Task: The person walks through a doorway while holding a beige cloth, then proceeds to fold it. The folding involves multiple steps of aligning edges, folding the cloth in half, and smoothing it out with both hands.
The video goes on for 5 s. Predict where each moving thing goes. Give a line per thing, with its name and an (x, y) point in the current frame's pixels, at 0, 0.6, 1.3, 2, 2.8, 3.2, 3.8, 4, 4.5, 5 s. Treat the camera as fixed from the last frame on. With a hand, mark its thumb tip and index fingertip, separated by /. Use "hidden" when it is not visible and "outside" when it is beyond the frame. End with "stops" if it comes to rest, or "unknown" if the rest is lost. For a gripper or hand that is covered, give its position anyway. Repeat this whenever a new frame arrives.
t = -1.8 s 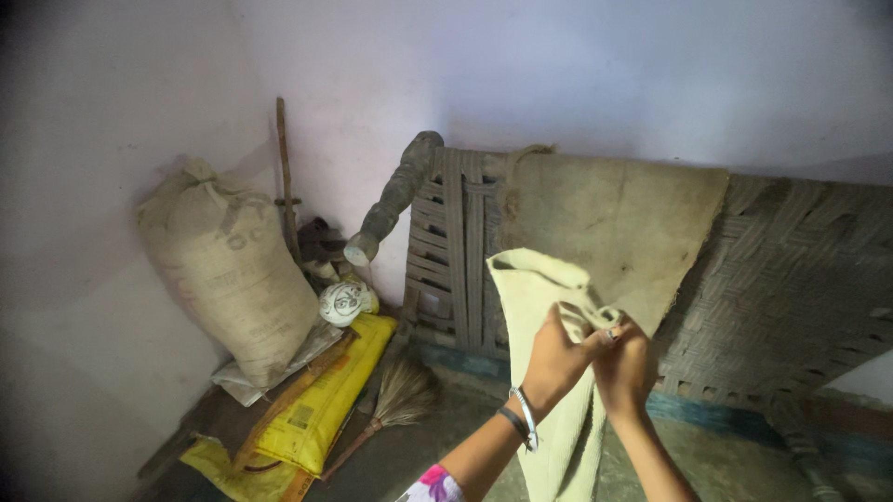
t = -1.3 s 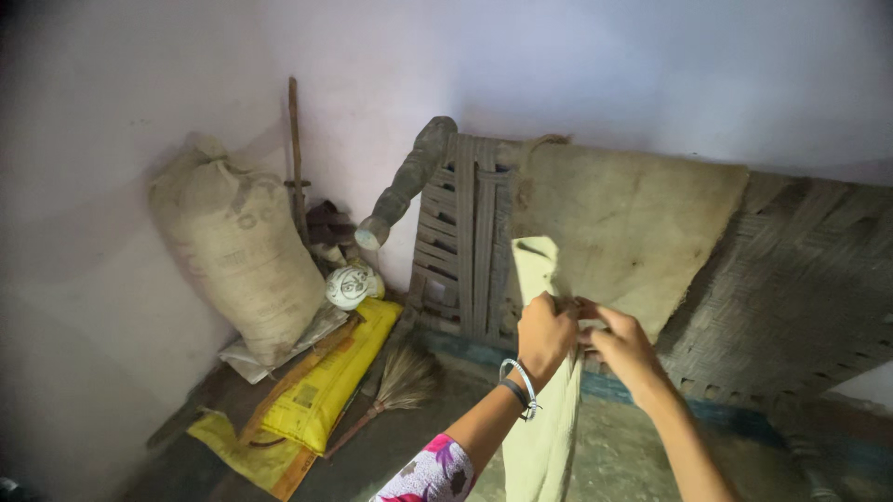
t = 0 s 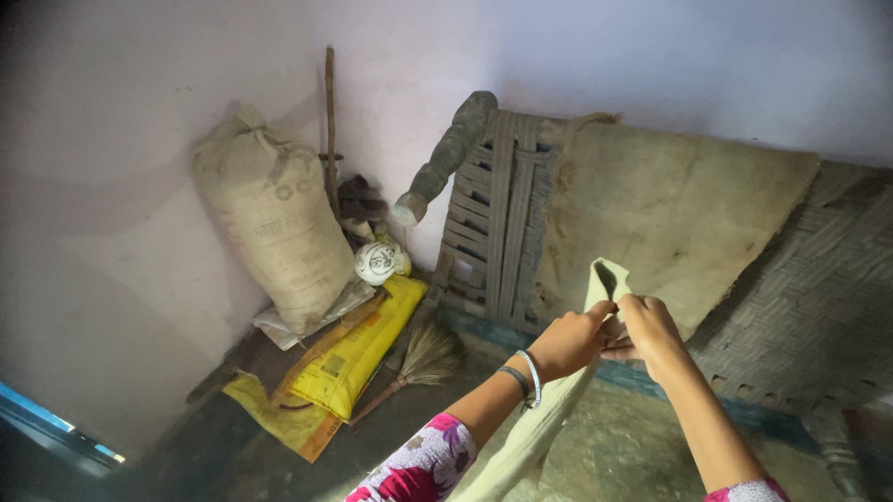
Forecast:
beige ribbed cloth: (555, 404) (572, 355) (593, 353) (561, 396) (579, 381) (582, 369) (552, 372) (551, 375) (566, 382) (568, 363)
left hand: (600, 338)/(611, 308) (527, 294)/(528, 278) (539, 277)/(547, 271) (578, 313)/(584, 289) (581, 322)/(554, 256) (593, 307)/(578, 289) (550, 303)/(531, 292) (549, 314)/(532, 292) (523, 314)/(505, 280) (527, 325)/(511, 287)
right hand: (624, 302)/(608, 319) (648, 314)/(639, 315) (689, 316)/(692, 307) (590, 344)/(597, 308) (640, 355)/(639, 320) (657, 329)/(670, 314) (607, 332)/(623, 314) (606, 330)/(617, 312) (606, 339)/(612, 323) (612, 323)/(616, 306)

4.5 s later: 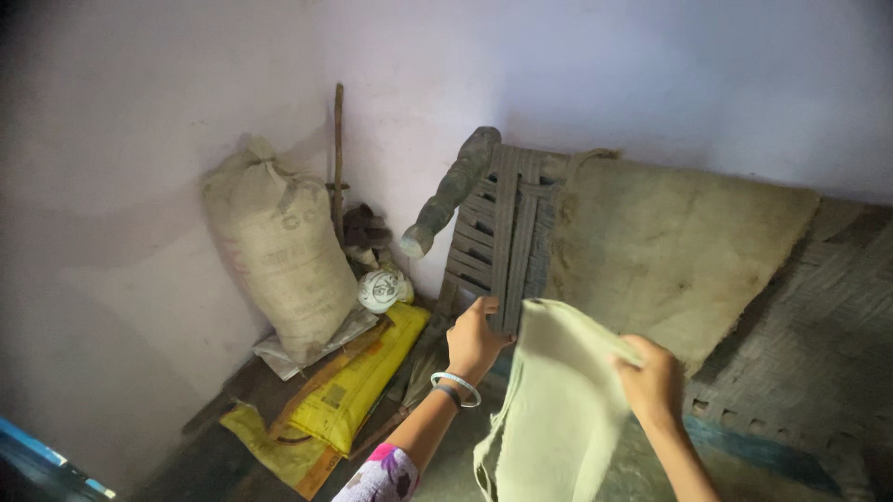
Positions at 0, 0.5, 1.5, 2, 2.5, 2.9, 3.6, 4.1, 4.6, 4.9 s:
beige ribbed cloth: (561, 404) (562, 385) (536, 390) (546, 380) (559, 369) (550, 377) (570, 392) (568, 375) (547, 394) (548, 407)
left hand: (514, 337)/(495, 303) (519, 347)/(501, 309) (522, 354)/(499, 309) (527, 352)/(503, 307) (527, 351)/(505, 306) (529, 352)/(506, 307) (531, 356)/(506, 308) (532, 357)/(502, 310) (530, 337)/(515, 312) (536, 327)/(519, 314)
right hand: (599, 359)/(603, 342) (603, 342)/(606, 325) (569, 329)/(570, 311) (570, 320)/(572, 301) (590, 306)/(593, 287) (585, 309)/(589, 286) (597, 318)/(592, 295) (598, 315)/(594, 291) (589, 329)/(592, 307) (587, 362)/(591, 338)

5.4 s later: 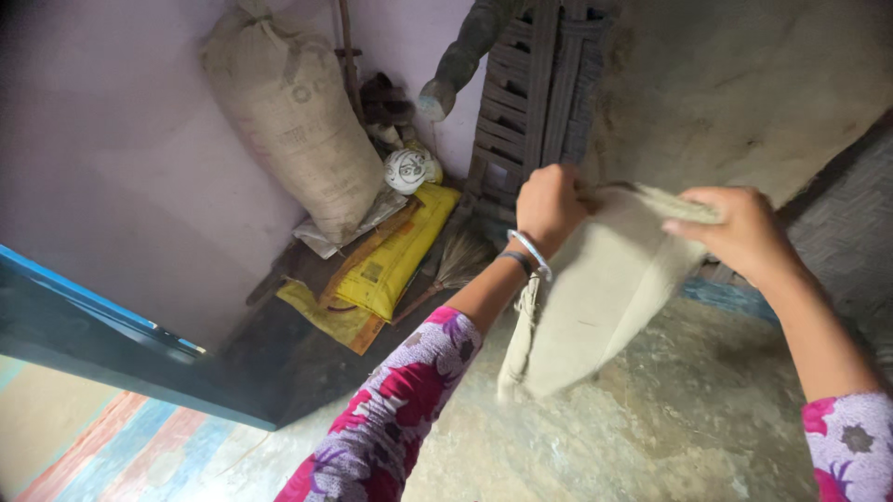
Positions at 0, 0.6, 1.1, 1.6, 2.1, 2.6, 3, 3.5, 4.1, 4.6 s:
beige ribbed cloth: (597, 286) (597, 290) (576, 298) (594, 292) (603, 292) (562, 304) (557, 232) (563, 258) (615, 191) (618, 197)
left hand: (598, 200)/(581, 191) (597, 219)/(589, 206) (575, 213)/(557, 201) (591, 223)/(577, 211) (624, 280)/(571, 201) (582, 216)/(575, 210) (549, 155)/(543, 135) (649, 172)/(613, 122) (590, 238)/(574, 193) (555, 257)/(539, 223)
right hand: (667, 228)/(674, 207) (657, 227)/(663, 212) (638, 243)/(641, 219) (650, 230)/(662, 218) (645, 222)/(659, 207) (641, 174)/(643, 149) (540, 273)/(566, 248) (572, 218)/(582, 209) (630, 201)/(650, 177) (638, 201)/(660, 171)

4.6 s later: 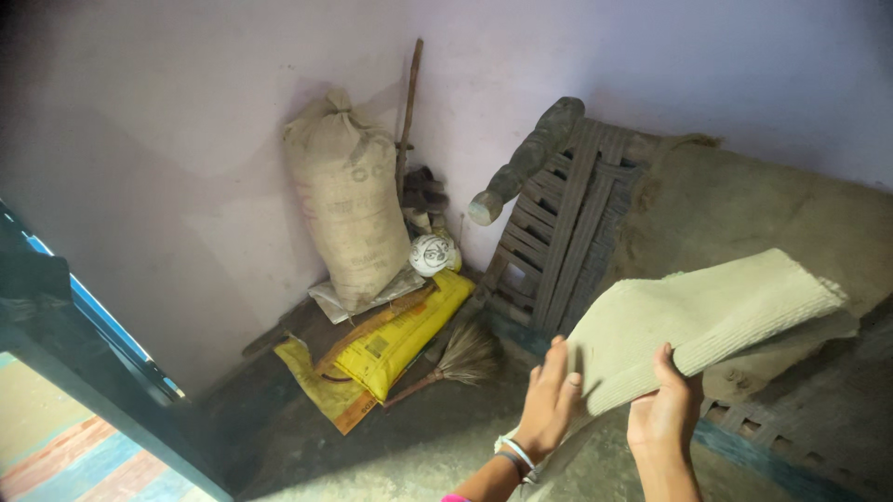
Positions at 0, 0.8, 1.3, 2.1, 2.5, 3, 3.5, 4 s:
beige ribbed cloth: (642, 337) (628, 341) (633, 335) (639, 326) (659, 330) (664, 329) (666, 320) (671, 313)
left hand: (573, 377)/(563, 340) (565, 357)/(563, 366) (580, 368)/(567, 343) (616, 376)/(604, 325) (594, 375)/(578, 339) (626, 396)/(600, 337) (631, 380)/(627, 334) (640, 334)/(620, 295)
right hand: (660, 347)/(683, 325) (643, 353)/(658, 335) (648, 352)/(661, 331) (659, 343)/(672, 324) (685, 340)/(701, 318) (695, 339)/(710, 321) (689, 338)/(709, 317) (689, 331)/(707, 311)

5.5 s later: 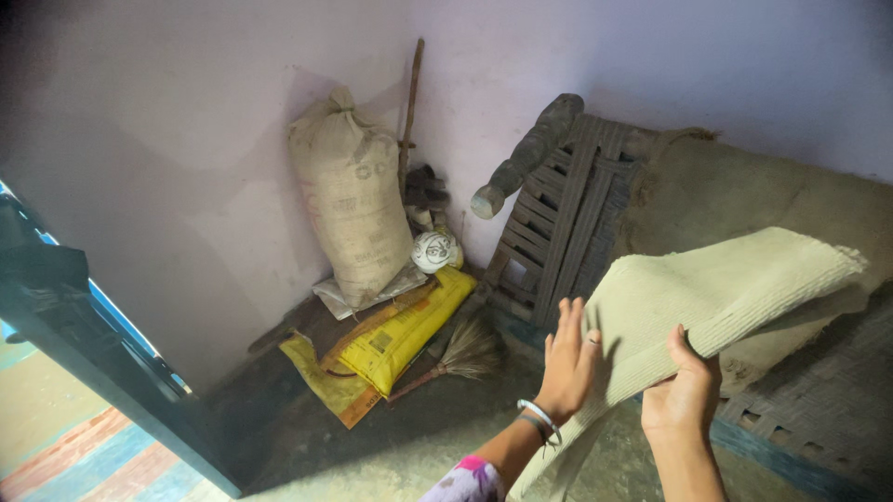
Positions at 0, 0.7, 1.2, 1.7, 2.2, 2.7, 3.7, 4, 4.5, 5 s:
beige ribbed cloth: (656, 318) (656, 307) (590, 301) (576, 288) (568, 300) (551, 304) (563, 313) (562, 315) (556, 316) (553, 308)
left hand: (600, 335)/(578, 303) (619, 382)/(600, 333) (569, 310)/(573, 292) (566, 290)/(565, 275) (543, 285)/(543, 266) (532, 278)/(528, 262) (549, 295)/(546, 283) (549, 295)/(545, 289) (541, 293)/(537, 284) (537, 282)/(536, 269)
right hand: (678, 329)/(693, 307) (679, 319)/(700, 293) (577, 356)/(613, 330) (525, 388)/(553, 367) (519, 373)/(564, 341) (517, 398)/(525, 394) (552, 396)/(575, 414) (556, 398)/(581, 418) (569, 364)/(585, 357) (589, 367)/(570, 399)

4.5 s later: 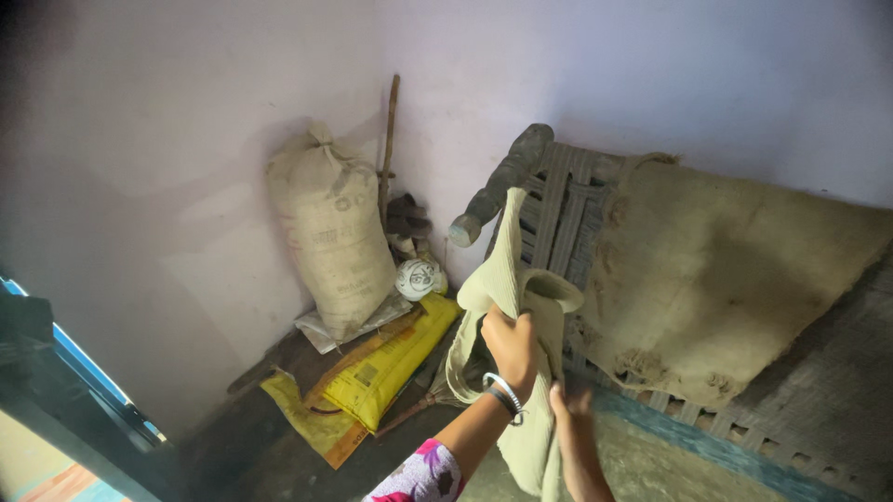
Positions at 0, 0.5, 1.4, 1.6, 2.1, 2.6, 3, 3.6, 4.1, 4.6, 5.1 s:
beige ribbed cloth: (539, 335) (535, 327) (539, 332) (537, 327) (544, 328) (556, 336) (559, 341) (559, 336) (560, 339) (548, 289) (524, 333)
left hand: (522, 314)/(518, 305) (518, 304)/(516, 291) (520, 304)/(518, 294) (519, 302)/(517, 292) (522, 299)/(520, 286) (538, 304)/(534, 298) (544, 306)/(539, 302) (542, 306)/(539, 299) (545, 305)/(541, 302) (556, 306)/(548, 293) (620, 368)/(600, 315)
right hand: (554, 381)/(568, 373) (573, 382)/(557, 416) (566, 373)/(544, 368) (619, 362)/(638, 363) (614, 343)/(624, 340) (609, 350)/(620, 348) (589, 364)/(573, 355) (602, 365)/(595, 353) (610, 369)/(605, 358) (533, 370)/(576, 327) (610, 336)/(578, 311)

